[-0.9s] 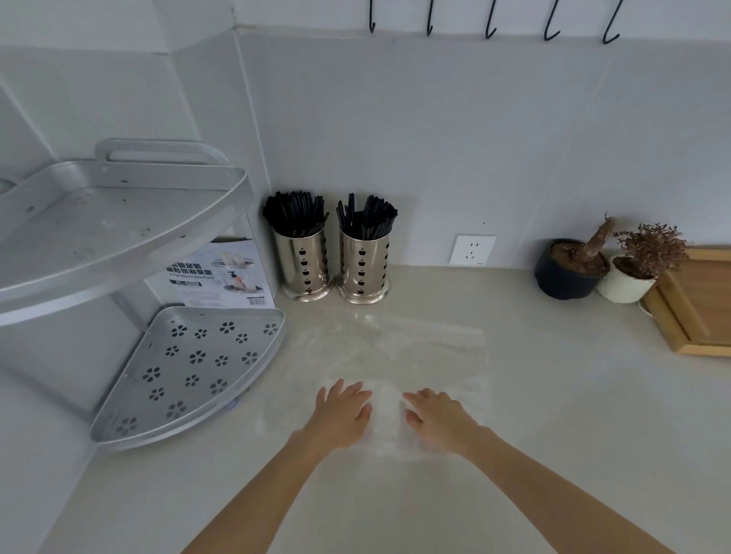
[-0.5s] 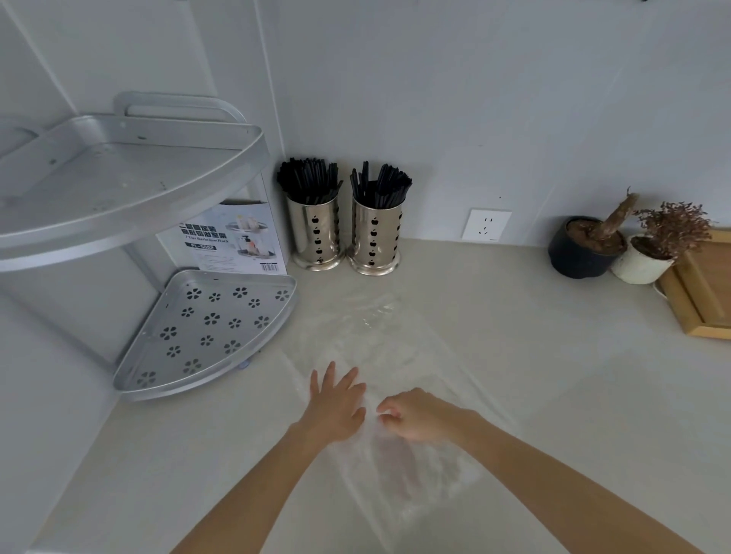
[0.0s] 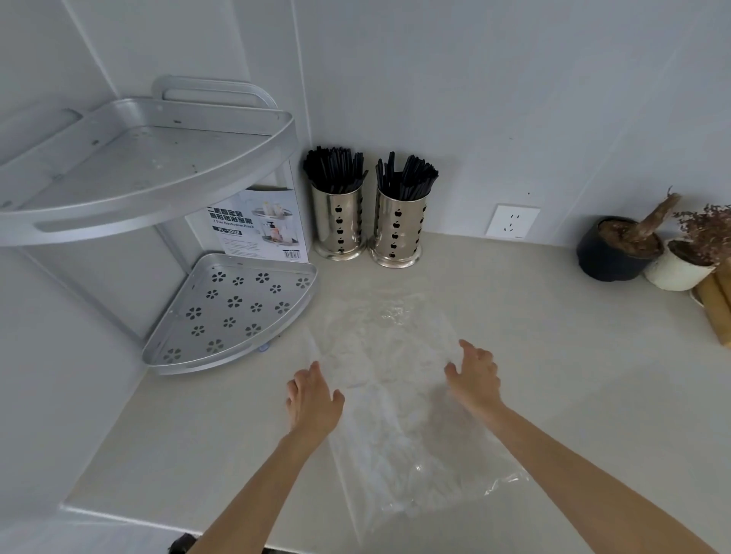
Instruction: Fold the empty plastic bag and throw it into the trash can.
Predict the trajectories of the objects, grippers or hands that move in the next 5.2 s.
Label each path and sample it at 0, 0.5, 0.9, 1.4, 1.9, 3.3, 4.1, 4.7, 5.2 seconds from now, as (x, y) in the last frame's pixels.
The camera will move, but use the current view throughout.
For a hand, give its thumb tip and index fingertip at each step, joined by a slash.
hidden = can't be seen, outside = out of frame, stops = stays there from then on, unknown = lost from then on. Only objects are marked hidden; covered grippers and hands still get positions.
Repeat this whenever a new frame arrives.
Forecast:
clear plastic bag: (405, 400) (420, 399) (432, 359) (417, 320) (412, 311) (416, 309) (412, 321) (420, 312) (431, 317)
left hand: (336, 387)/(311, 358) (345, 383)/(344, 350) (346, 345)/(353, 314) (334, 276)/(346, 258) (366, 241)/(374, 235) (359, 294)/(345, 253) (359, 303)/(362, 281) (368, 275)/(364, 273) (394, 305)/(378, 297)
right hand: (451, 363)/(461, 341) (486, 359)/(485, 353) (515, 334)/(510, 323) (511, 289)/(505, 278) (440, 279)/(437, 254) (476, 294)/(483, 287) (477, 298)/(471, 283) (490, 282)/(487, 280) (497, 280)/(494, 278)

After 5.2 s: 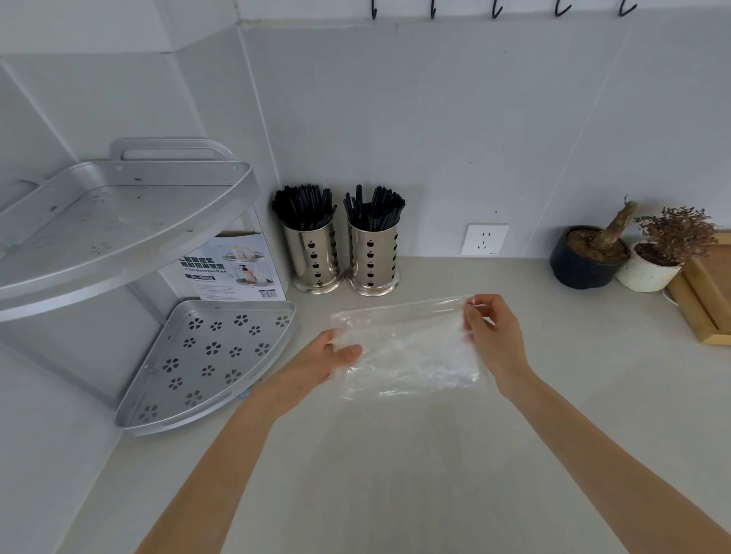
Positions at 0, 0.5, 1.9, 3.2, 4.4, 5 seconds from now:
clear plastic bag: (408, 348) (385, 339) outside outside outside outside
left hand: (368, 342)/(355, 332) (346, 349)/(339, 325) outside outside outside outside
right hand: (469, 304)/(466, 303) (436, 348)/(435, 340) outside outside outside outside

